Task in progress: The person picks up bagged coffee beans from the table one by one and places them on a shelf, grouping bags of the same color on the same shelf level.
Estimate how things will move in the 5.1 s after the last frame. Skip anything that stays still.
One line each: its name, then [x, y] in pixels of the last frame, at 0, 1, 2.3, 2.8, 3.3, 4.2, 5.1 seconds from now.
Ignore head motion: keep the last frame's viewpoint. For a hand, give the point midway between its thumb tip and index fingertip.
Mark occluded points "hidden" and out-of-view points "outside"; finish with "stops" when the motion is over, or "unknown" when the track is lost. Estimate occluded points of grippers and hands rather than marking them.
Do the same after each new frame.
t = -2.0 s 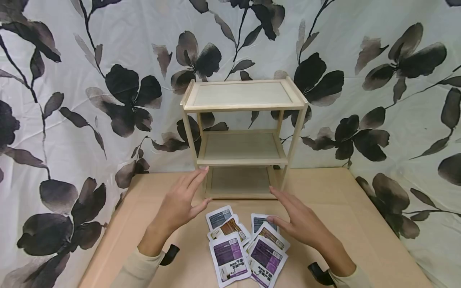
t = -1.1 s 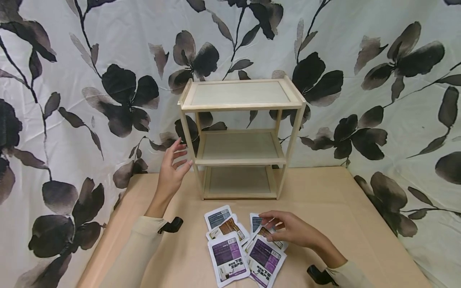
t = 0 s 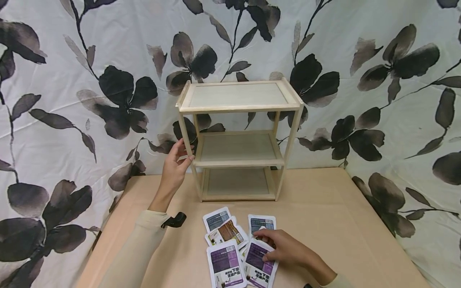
purple and white coffee bag: [259, 264] [251, 248] [251, 241] [250, 241] [252, 237] [258, 204] [274, 150]
right hand: [263, 248] [261, 239] [257, 235] [254, 237] [259, 231] [269, 197] [291, 141]

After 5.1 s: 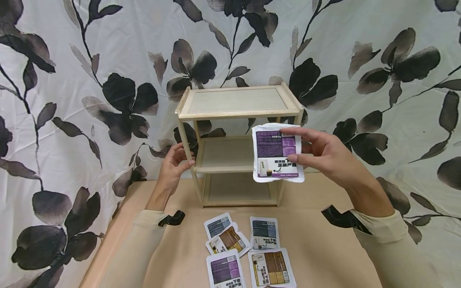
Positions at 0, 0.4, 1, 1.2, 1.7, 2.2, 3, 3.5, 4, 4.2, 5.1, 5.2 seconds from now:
purple and white coffee bag: [277, 154] [285, 119] [281, 98] [279, 93] [276, 88] [272, 88] [267, 95] stops
right hand: [293, 145] [302, 111] [297, 88] [295, 84] [292, 80] [288, 81] [291, 80] [294, 80] [283, 98] [275, 112] [261, 151] [260, 156]

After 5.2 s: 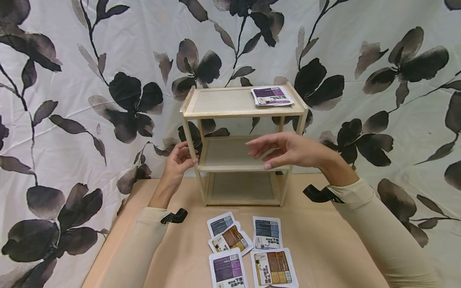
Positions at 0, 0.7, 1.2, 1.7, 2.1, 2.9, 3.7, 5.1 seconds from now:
right hand: [263, 157] [255, 178] [250, 191] [245, 207] [241, 219] [236, 237] [236, 253] [230, 265]

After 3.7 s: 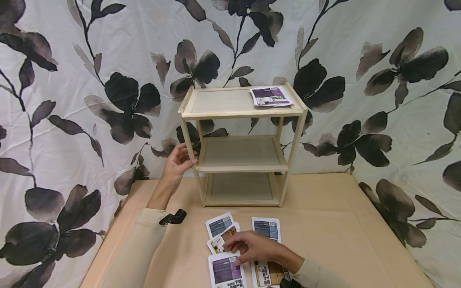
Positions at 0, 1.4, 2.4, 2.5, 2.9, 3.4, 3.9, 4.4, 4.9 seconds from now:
purple and white coffee bag: [228, 275] [226, 278] [232, 269] [232, 267] [232, 263] [234, 264] [234, 264] [234, 262] [234, 257]
right hand: [234, 257] [228, 269] [234, 254] [235, 251] [238, 253] [238, 257] [239, 256] [239, 254] [240, 248]

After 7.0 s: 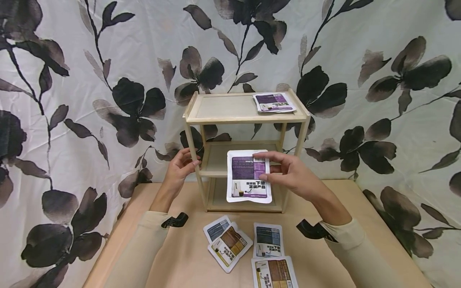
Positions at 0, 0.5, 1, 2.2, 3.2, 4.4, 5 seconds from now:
purple and white coffee bag: [249, 176] [248, 156] [246, 138] [234, 108] [233, 100] [227, 104] [227, 104]
right hand: [264, 168] [265, 147] [264, 127] [249, 96] [248, 90] [249, 88] [247, 96]

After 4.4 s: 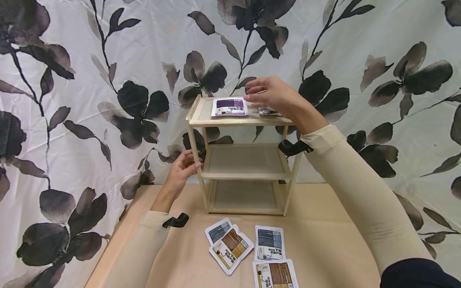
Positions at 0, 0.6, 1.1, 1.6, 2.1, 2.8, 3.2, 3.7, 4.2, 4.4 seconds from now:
right hand: [251, 91] [248, 99] [244, 122] [244, 140] [243, 171] [251, 209] [254, 222] [258, 237] [267, 252] [268, 255]

